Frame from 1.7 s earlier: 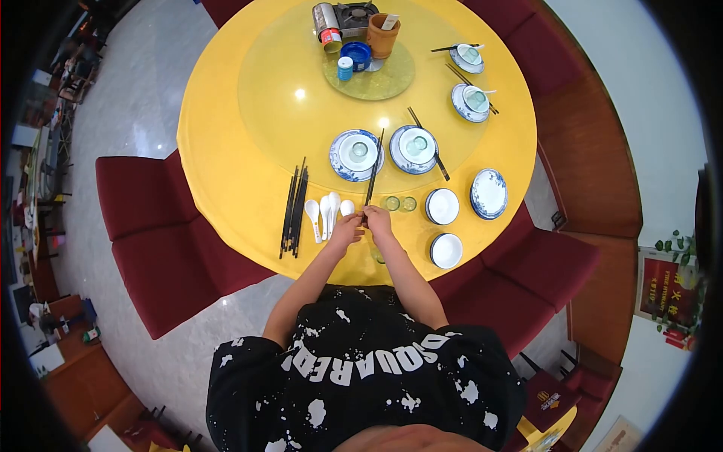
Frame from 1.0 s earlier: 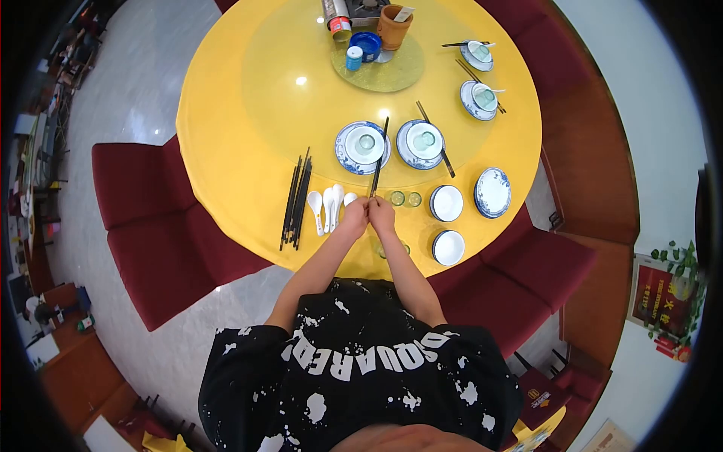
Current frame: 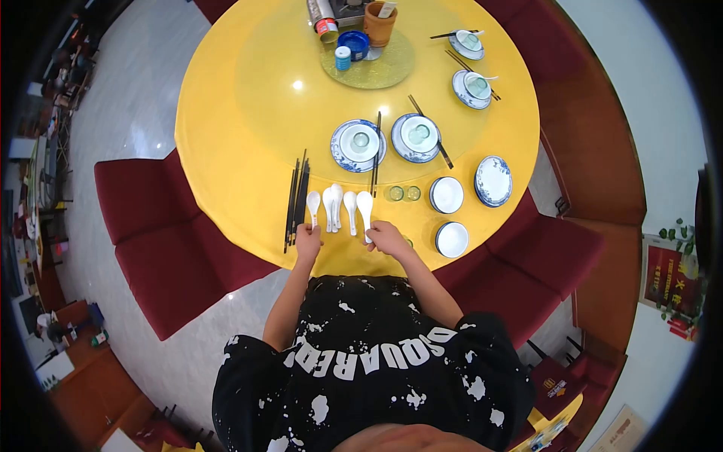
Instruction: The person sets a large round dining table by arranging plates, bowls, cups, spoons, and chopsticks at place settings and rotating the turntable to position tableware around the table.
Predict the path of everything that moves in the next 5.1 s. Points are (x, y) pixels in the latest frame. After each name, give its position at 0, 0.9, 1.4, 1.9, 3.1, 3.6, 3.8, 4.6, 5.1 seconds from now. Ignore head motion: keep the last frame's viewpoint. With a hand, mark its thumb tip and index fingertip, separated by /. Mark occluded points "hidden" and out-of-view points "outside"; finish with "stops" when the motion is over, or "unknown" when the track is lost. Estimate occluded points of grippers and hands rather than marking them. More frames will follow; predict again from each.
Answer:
white ceramic spoon: (365, 210) (434, 151) (441, 149) stops
white ceramic spoon: (313, 207) (329, 193) (388, 144) (371, 149) (391, 160) stops
left hand: (319, 225)/(313, 227) (330, 217)/(332, 217) (379, 168)/(383, 172) (368, 176)/(375, 173) (320, 188)/(312, 159) (332, 201)/(333, 169) (336, 199)/(335, 168) (321, 188)/(313, 162) (320, 186)/(312, 160)
right hand: (368, 229)/(367, 233) (423, 167)/(428, 164) (384, 173)/(380, 174) (375, 165)/(376, 161) (432, 255)/(430, 249) (412, 213)/(415, 206) (393, 182)/(404, 178) (379, 179)/(395, 166) (380, 170)/(390, 149)

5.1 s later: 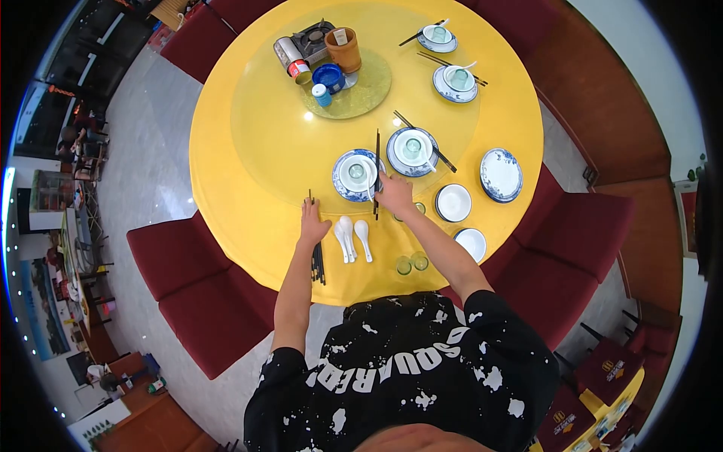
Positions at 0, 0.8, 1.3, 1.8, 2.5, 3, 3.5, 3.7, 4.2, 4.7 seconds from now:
pair of black chopsticks: (377, 172) (376, 164) (377, 163) (434, 95) stops
blue-and-white plate: (500, 175) (500, 175) (500, 175) (500, 175) (500, 175) (500, 175) (500, 175) (500, 175) (497, 175) (516, 199)
left hand: (328, 221)/(316, 199) (330, 223)/(318, 200) (331, 223)/(319, 201) (335, 226)/(321, 201) (361, 228)/(355, 204) (352, 228)/(344, 204) (373, 226)/(377, 203) (372, 230)/(373, 210) (373, 260)/(373, 246) (458, 180)/(455, 171)
right hand: (378, 195)/(382, 172) (385, 175)/(380, 162) (382, 171)/(385, 163) (390, 172)/(397, 169) (426, 250)/(425, 246) (448, 254)/(446, 249) (464, 235)/(472, 224) (486, 207)/(501, 197) (510, 185)/(519, 186) (532, 208)/(528, 206)

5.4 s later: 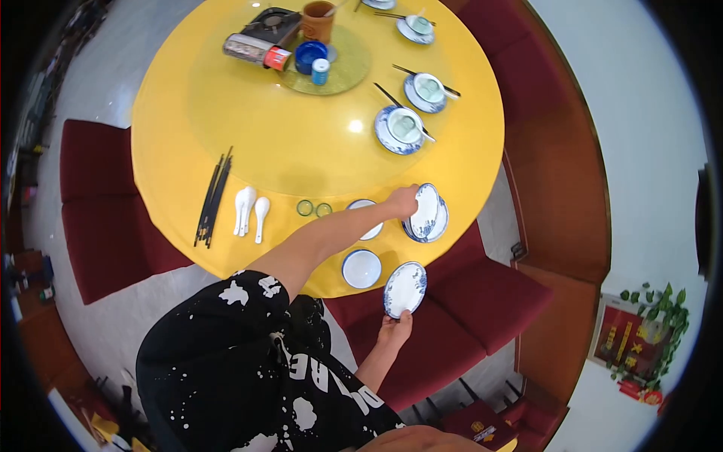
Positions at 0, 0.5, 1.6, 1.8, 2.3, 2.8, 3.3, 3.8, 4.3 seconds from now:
blue-and-white plate: (406, 289) (371, 228) (262, 161) (248, 140) (240, 140) (256, 149) (261, 155) stops
blue-and-white plate: (424, 210) (309, 156) (325, 167) stops
small white bowl: (361, 269) (361, 269) (361, 269) (361, 269) (361, 269) (361, 269) (364, 268) (363, 265) (371, 244)
small white bowl: (365, 219) (365, 219) (365, 219) (365, 219) (365, 219) (365, 219) (365, 219) (372, 223) (367, 194)
left hand: (412, 199)/(415, 191) (288, 158)/(286, 146) (249, 159)/(247, 139) (218, 156)/(214, 137) (217, 178)/(214, 148) (227, 192)/(226, 161) (229, 192)/(227, 172) (360, 244)/(394, 216) (364, 224)/(385, 179)
right hand: (408, 311)/(406, 305) (382, 251)/(378, 246) (269, 183)/(272, 183) (253, 157)/(257, 157) (247, 154)/(253, 155) (258, 168)/(272, 163) (345, 255)/(369, 254) (346, 270)/(382, 259) (352, 254)/(397, 241)

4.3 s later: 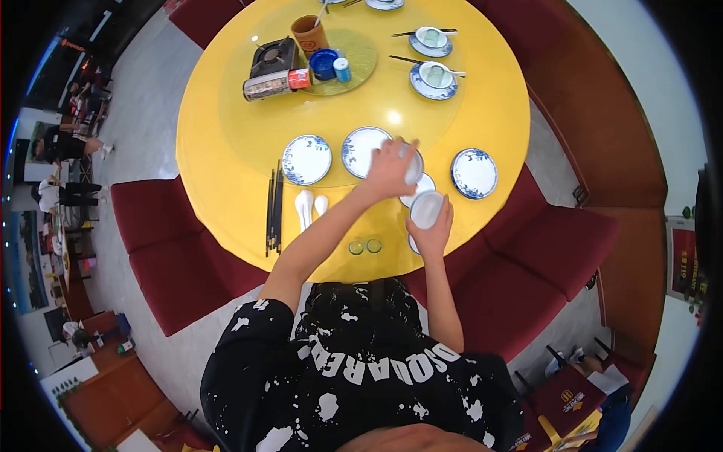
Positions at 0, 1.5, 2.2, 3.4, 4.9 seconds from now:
small white bowl: (426, 209) (371, 151) stops
small white bowl: (408, 164) (300, 157) stops
white ceramic spoon: (321, 206) (321, 206) (320, 208) (377, 155) hidden
white ceramic spoon: (300, 207) (300, 207) (299, 207) (301, 158) (285, 158)
small clear glass cup: (359, 194) (359, 194) (359, 194) (359, 194) (304, 183)
small clear glass cup: (376, 192) (376, 192) (376, 192) (376, 192) (369, 153)
left hand: (411, 188)/(416, 142) (329, 217)/(324, 203) (302, 226)/(297, 227) (297, 181)/(293, 181) (306, 188)/(297, 174)
right hand: (408, 220)/(447, 197) (370, 217)/(379, 204) (319, 229)/(326, 225) (375, 169)/(387, 166) (354, 157)/(373, 148)

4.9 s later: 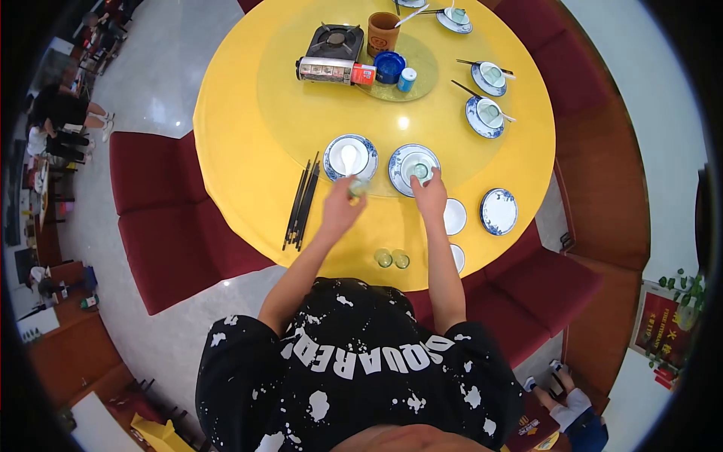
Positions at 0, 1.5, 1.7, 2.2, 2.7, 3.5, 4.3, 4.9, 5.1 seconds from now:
white ceramic spoon: (349, 159) (355, 169) stops
small clear glass cup: (357, 188) (345, 155) stops
pair of black chopsticks: hidden hidden hidden hidden (304, 209) (302, 225) (342, 249) (458, 210) (461, 179)
pair of black chopsticks: hidden hidden (300, 194) (300, 203) (292, 210) (275, 222) (330, 246) (364, 251) (362, 252)
left hand: (366, 197)/(357, 179) (317, 169)/(310, 155) (299, 208)/(288, 202) (301, 219)/(292, 218) (295, 217)/(293, 224) (279, 224)/(285, 228) (342, 267)/(344, 271) (373, 271)/(374, 272) (371, 272)/(371, 273)
right hand: (414, 176)/(431, 171) (343, 188)/(347, 192) (342, 194)/(350, 195) (312, 237)/(316, 234) (303, 233)/(312, 233) (305, 247)/(308, 248) (345, 280)/(351, 281) (437, 233)/(437, 236) (453, 200)/(454, 203)

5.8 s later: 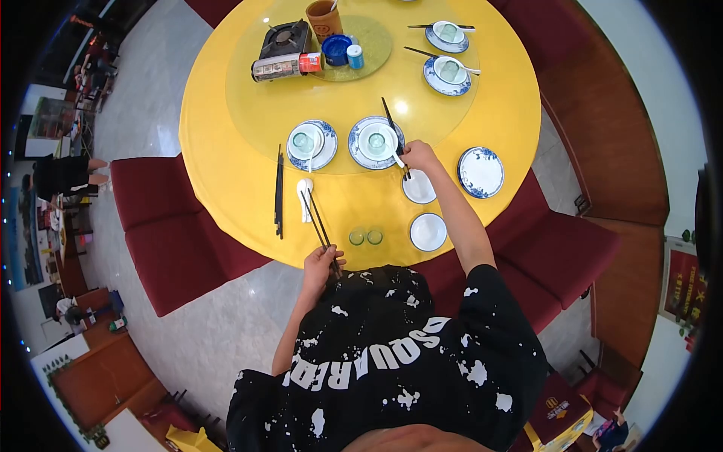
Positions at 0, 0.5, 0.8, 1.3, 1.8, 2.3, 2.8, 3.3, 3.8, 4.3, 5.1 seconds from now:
pair of black chopsticks: (321, 229) (321, 228) (321, 227) (319, 226) (318, 227) (318, 227) (319, 227) (320, 226) (321, 226) (334, 202) (331, 178)
left hand: (332, 248)/(336, 249) (332, 246)/(335, 247) (332, 245)/(335, 247) (330, 244)/(334, 247) (329, 245)/(332, 247) (329, 244)/(332, 247) (329, 244)/(332, 247) (329, 243)/(333, 246) (330, 243)/(334, 247) (339, 215)/(347, 215) (342, 194)/(350, 195)
right hand: (397, 159)/(406, 157) (398, 158)/(404, 158) (401, 150)/(408, 147) (404, 144)/(403, 149) (402, 135)/(402, 138) (398, 135)/(403, 133) (409, 161)/(411, 146) (401, 172)/(405, 159) (401, 169)/(405, 158) (353, 228)/(355, 230) (346, 217)/(340, 224)

